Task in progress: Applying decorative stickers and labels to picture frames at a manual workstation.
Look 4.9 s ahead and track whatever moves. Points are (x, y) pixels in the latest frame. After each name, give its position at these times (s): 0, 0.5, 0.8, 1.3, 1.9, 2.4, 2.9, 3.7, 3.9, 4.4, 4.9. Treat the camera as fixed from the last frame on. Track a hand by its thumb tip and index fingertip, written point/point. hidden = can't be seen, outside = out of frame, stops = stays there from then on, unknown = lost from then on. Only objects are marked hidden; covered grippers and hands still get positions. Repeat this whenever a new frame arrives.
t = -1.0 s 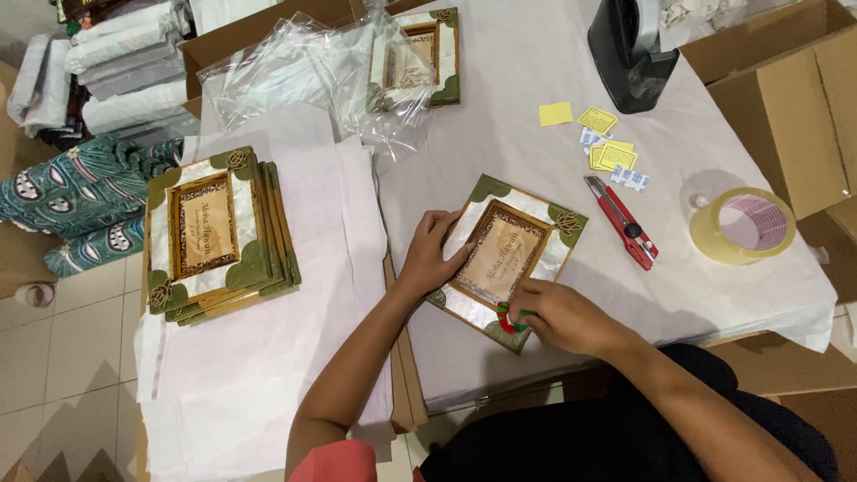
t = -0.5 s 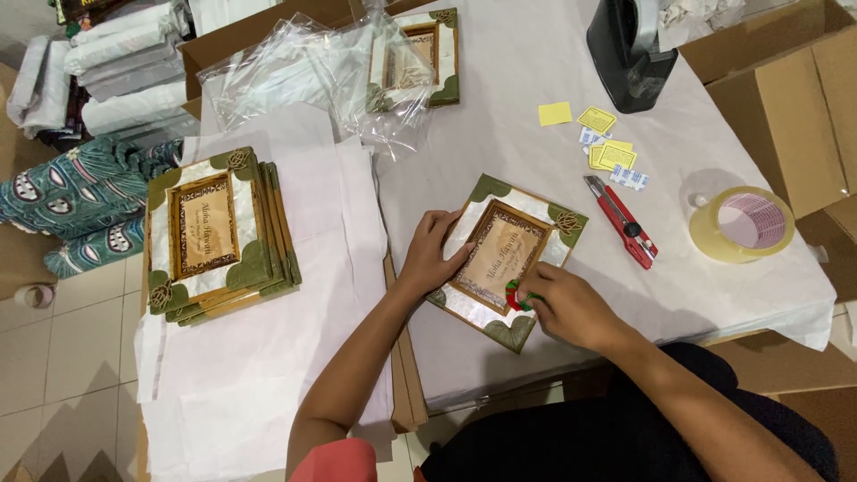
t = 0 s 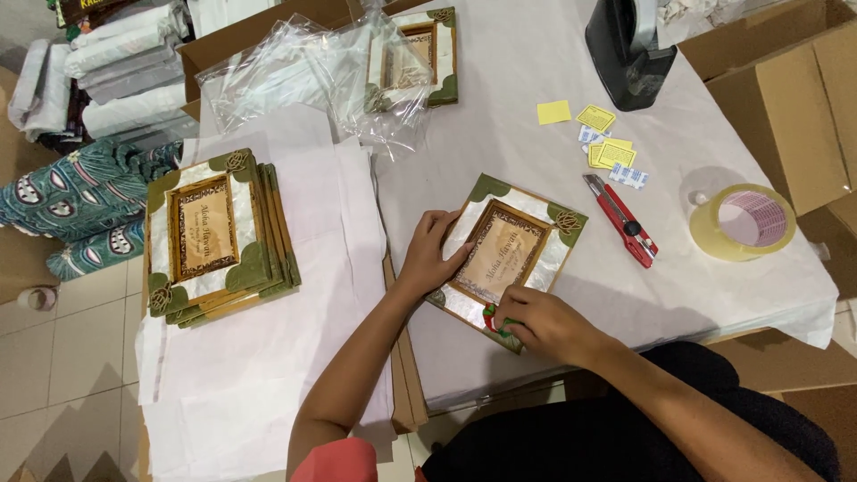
small red and green cloth: (497, 320) (516, 296) (528, 271) (519, 285) (517, 289) (552, 238) (553, 246) (559, 224) (553, 238) (536, 272) (577, 215)
right hand: (506, 320)/(501, 325) (527, 300)/(520, 300) (539, 276)/(531, 273) (528, 292)/(519, 285) (527, 294)/(519, 289) (529, 278)/(541, 235) (508, 295)/(539, 251) (529, 259)/(546, 219) (520, 276)/(541, 236) (504, 321)/(520, 269) (542, 251)/(570, 212)

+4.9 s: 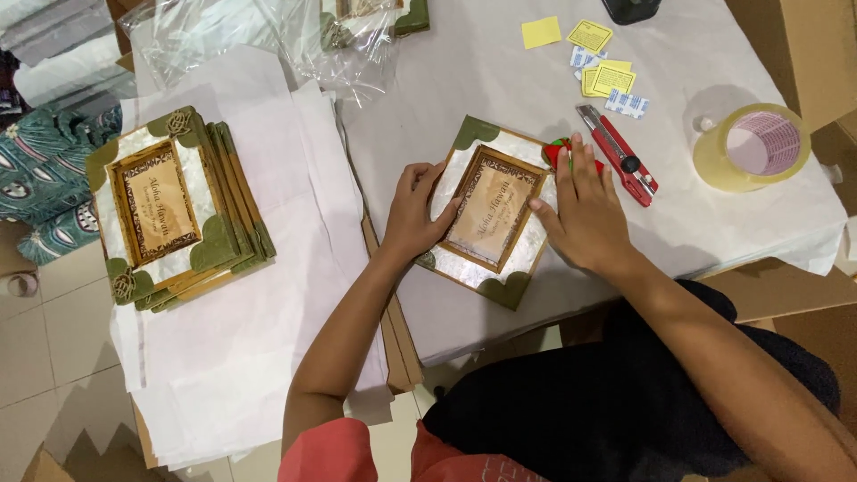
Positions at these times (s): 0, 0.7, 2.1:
small red and green cloth: (569, 157) (537, 225) (530, 231)
right hand: (532, 200)/(562, 153) (494, 285)/(516, 225) (485, 301)/(503, 236)

